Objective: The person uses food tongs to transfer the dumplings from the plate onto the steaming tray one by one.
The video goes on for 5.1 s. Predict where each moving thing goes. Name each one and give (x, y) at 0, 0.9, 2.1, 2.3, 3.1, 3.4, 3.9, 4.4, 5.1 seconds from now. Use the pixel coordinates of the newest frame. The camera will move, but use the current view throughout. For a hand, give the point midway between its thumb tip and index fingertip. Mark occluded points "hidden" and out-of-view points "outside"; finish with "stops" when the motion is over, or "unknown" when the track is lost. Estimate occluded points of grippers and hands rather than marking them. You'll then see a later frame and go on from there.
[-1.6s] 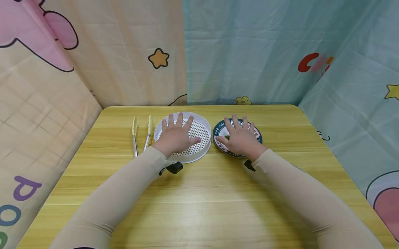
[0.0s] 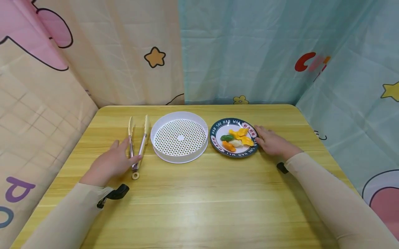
metal tongs with cream tips: (138, 144) (139, 144) (125, 126) (143, 125) (214, 146) (218, 147) (216, 152) stops
left hand: (134, 147) (134, 158) (122, 141) (138, 134) (206, 152) (210, 155) (207, 165) (203, 165) (202, 163)

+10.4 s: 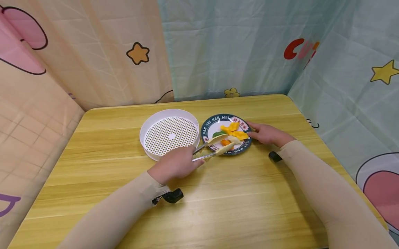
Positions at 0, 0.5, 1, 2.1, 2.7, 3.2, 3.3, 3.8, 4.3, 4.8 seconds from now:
metal tongs with cream tips: (208, 150) (208, 150) (206, 149) (203, 148) (203, 145) (205, 143) (205, 143) (203, 143) (199, 142) (168, 132)
orange dumpling: (226, 143) (226, 143) (226, 143) (226, 143) (226, 143) (224, 142) (224, 143) (224, 141) (221, 138) (192, 122)
left hand: (198, 158) (199, 157) (195, 158) (188, 159) (188, 155) (191, 152) (191, 152) (189, 150) (186, 147) (156, 139)

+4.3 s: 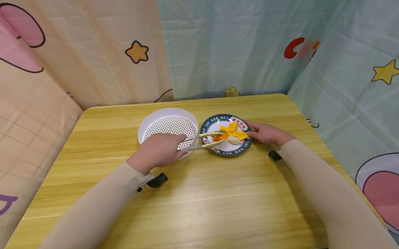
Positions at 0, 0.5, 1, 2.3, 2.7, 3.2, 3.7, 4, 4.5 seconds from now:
metal tongs with cream tips: (198, 142) (166, 132) (152, 135) (198, 139) (199, 139) (200, 140) (197, 138) (169, 137) (146, 143)
orange dumpling: (220, 138) (191, 121) (173, 126) stops
green dumpling: (218, 132) (218, 132) (218, 132) (218, 132) (218, 132) (218, 135) (218, 133) (195, 126) (169, 133)
left hand: (185, 147) (154, 139) (139, 142) (188, 148) (188, 147) (189, 147) (184, 144) (158, 143) (136, 151)

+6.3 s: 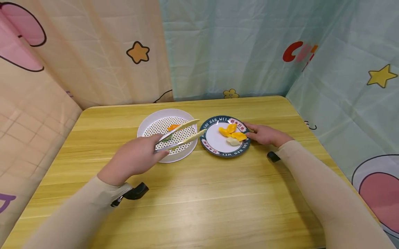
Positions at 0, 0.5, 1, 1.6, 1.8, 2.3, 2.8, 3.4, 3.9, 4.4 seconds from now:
metal tongs with cream tips: (175, 139) (208, 145) (210, 148) (211, 149) (211, 149) (211, 150) (211, 150) (209, 150) (208, 151) (195, 146)
white dumpling: (233, 142) (233, 142) (233, 142) (233, 142) (233, 142) (239, 142) (240, 144) (238, 145) (237, 146) (226, 134)
left hand: (164, 146) (197, 155) (199, 162) (200, 160) (202, 160) (202, 161) (200, 162) (198, 161) (197, 162) (182, 159)

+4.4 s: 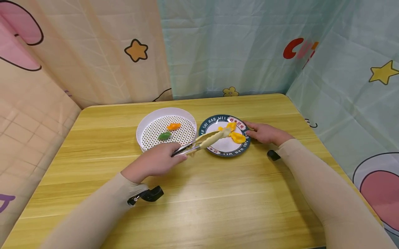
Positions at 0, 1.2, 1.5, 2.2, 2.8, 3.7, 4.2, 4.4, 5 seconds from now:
metal tongs with cream tips: (194, 145) (137, 137) (136, 137) (136, 139) (138, 134) (208, 149) (210, 149) (211, 149) (213, 147)
white dumpling: (225, 133) (160, 120) (159, 122) (160, 126) stops
left hand: (181, 158) (126, 151) (126, 152) (125, 153) (130, 150) (197, 162) (201, 161) (201, 162) (200, 156)

